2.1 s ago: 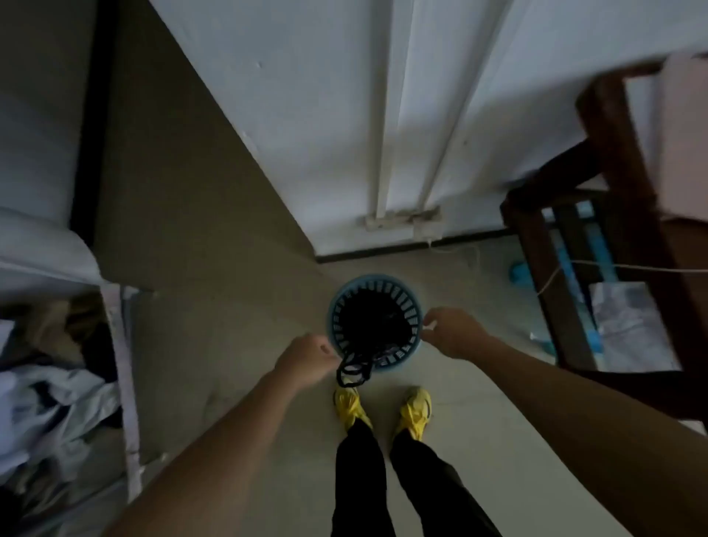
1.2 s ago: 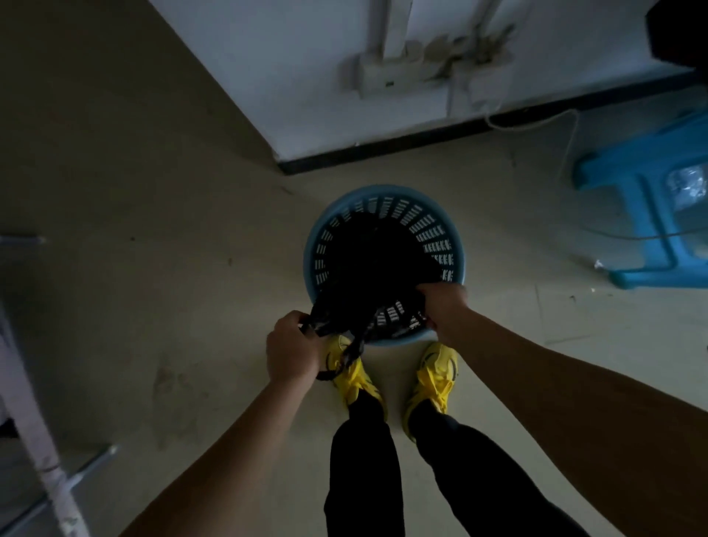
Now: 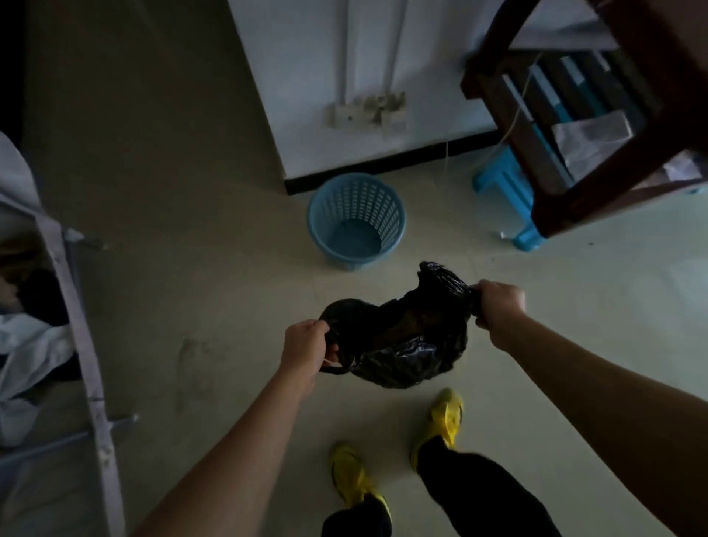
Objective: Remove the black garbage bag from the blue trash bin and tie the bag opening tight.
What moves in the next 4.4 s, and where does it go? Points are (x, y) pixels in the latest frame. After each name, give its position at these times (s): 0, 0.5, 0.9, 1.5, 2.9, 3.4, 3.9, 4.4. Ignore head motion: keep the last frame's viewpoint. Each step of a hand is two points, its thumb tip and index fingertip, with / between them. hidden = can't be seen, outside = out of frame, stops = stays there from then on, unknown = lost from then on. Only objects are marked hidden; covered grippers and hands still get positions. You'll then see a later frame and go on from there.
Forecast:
black garbage bag: (398, 338) (428, 379) (423, 370) (424, 378) (427, 385) (426, 378) (424, 380) (425, 385)
left hand: (325, 327)/(336, 334) (381, 372)/(386, 377) (386, 351)/(388, 326) (403, 339)/(404, 341) (426, 369)/(420, 371) (413, 338)/(422, 337) (413, 351)/(420, 350) (430, 348)/(423, 354)
right hand: (476, 294)/(467, 296) (489, 358)/(485, 363) (487, 332)/(479, 334) (451, 347)/(492, 332) (476, 351)/(475, 344) (475, 342)/(466, 340) (462, 336)/(456, 341) (446, 344)/(441, 347)

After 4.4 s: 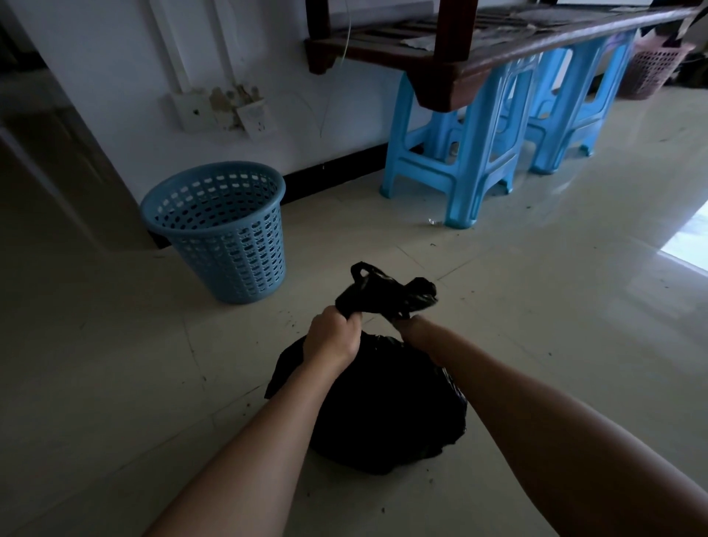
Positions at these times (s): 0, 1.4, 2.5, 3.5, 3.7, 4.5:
black garbage bag: (382, 401) (374, 393) (364, 382) (356, 392) (352, 374) (372, 395)
left hand: (354, 307)/(349, 329) (349, 333)/(348, 337) (291, 310)/(283, 313) (324, 354)/(315, 362) (322, 346)/(315, 361) (341, 274)/(347, 269)
right hand: (390, 313)/(388, 328) (372, 333)/(386, 326) (466, 279)/(444, 289) (381, 321)/(392, 336) (382, 286)/(372, 300) (345, 352)/(372, 343)

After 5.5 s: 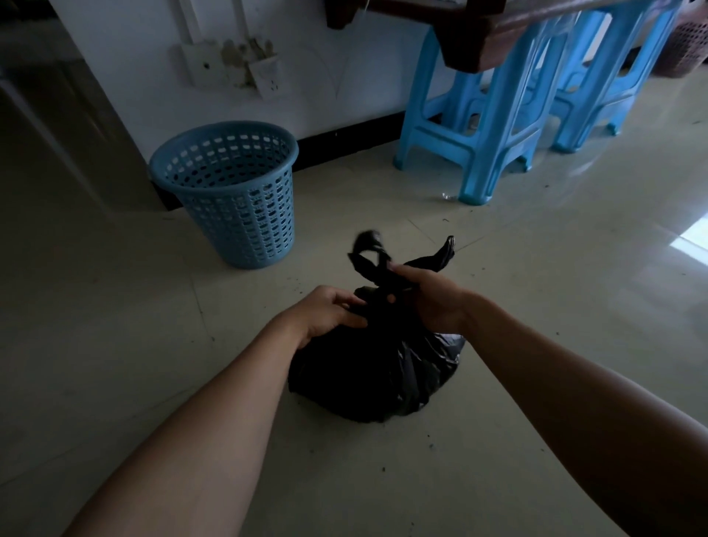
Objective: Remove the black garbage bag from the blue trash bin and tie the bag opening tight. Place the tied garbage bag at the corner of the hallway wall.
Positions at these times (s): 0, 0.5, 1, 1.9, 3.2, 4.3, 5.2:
black garbage bag: (374, 363) (363, 361) (368, 368) (393, 380) (375, 358) (676, 209) hidden
left hand: (364, 325)/(371, 309) (355, 317)/(361, 310) (372, 330)/(370, 327) (400, 318)/(402, 313) (345, 316)/(340, 318) (422, 347)/(425, 341) unknown
right hand: (387, 271)/(383, 291) (389, 304)/(396, 295) (404, 295)/(401, 302) (427, 277)/(418, 291) (443, 277)/(435, 282) outside unknown

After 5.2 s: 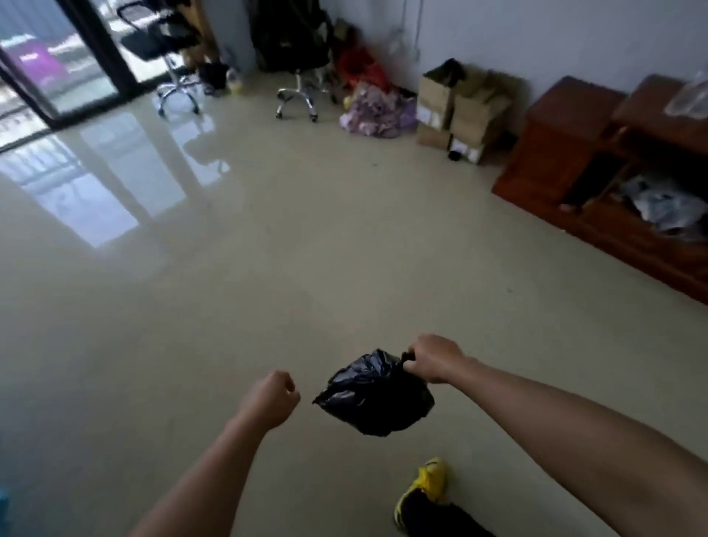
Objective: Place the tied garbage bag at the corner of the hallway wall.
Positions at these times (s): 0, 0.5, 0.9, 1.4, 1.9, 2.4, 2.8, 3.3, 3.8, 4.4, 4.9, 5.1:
black garbage bag: (376, 394) (535, 347) (635, 337) outside outside outside outside outside outside outside outside outside
left hand: (295, 391)/(293, 393) (515, 241)/(507, 242) (680, 178)/(670, 180) outside outside outside outside outside unknown
right hand: (405, 361)/(415, 363) (629, 281)/(645, 286) outside outside outside outside outside unknown

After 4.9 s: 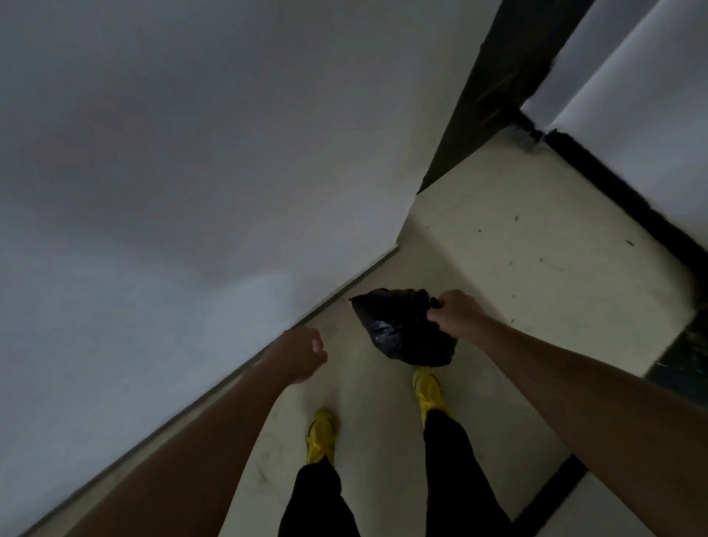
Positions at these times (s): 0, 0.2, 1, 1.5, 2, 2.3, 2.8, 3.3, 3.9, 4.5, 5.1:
black garbage bag: (403, 326) (393, 302) (383, 297) (382, 285) (382, 285) hidden hidden hidden hidden hidden hidden
left hand: (326, 349)/(319, 350) (350, 334)/(347, 334) (372, 368)/(369, 368) (312, 510)/(307, 505) outside outside unknown
right hand: (430, 316)/(441, 320) (418, 291)/(429, 292) (413, 311)/(411, 301) (365, 407)/(365, 394) outside outside unknown

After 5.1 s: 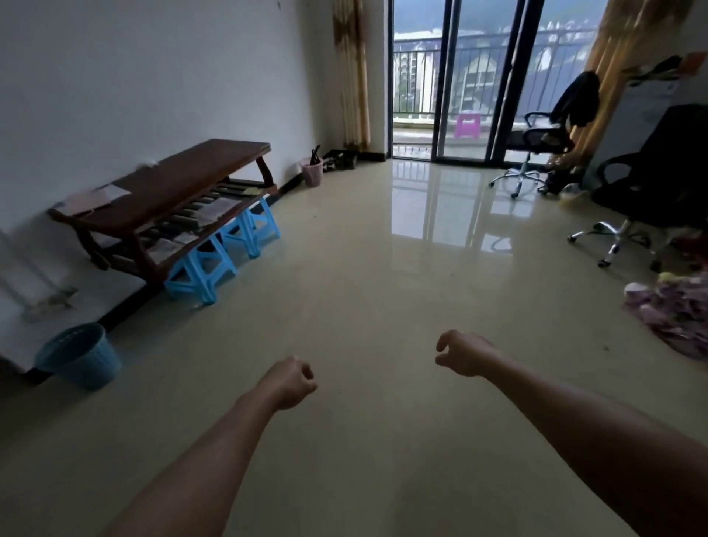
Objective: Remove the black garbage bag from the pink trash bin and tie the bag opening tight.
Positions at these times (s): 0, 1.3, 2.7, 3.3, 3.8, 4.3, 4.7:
left hand: (316, 388)/(311, 387) (334, 144)/(332, 148) (329, 114)/(329, 116) (310, 112)/(310, 113) (308, 129)/(308, 130) (310, 155)/(310, 157) (315, 160)/(310, 159)
right hand: (433, 362)/(438, 351) (373, 144)/(376, 146) (352, 110)/(353, 112) (328, 109)/(329, 111) (318, 125)/(319, 127) (315, 148)/(312, 149) (322, 153)/(324, 155)

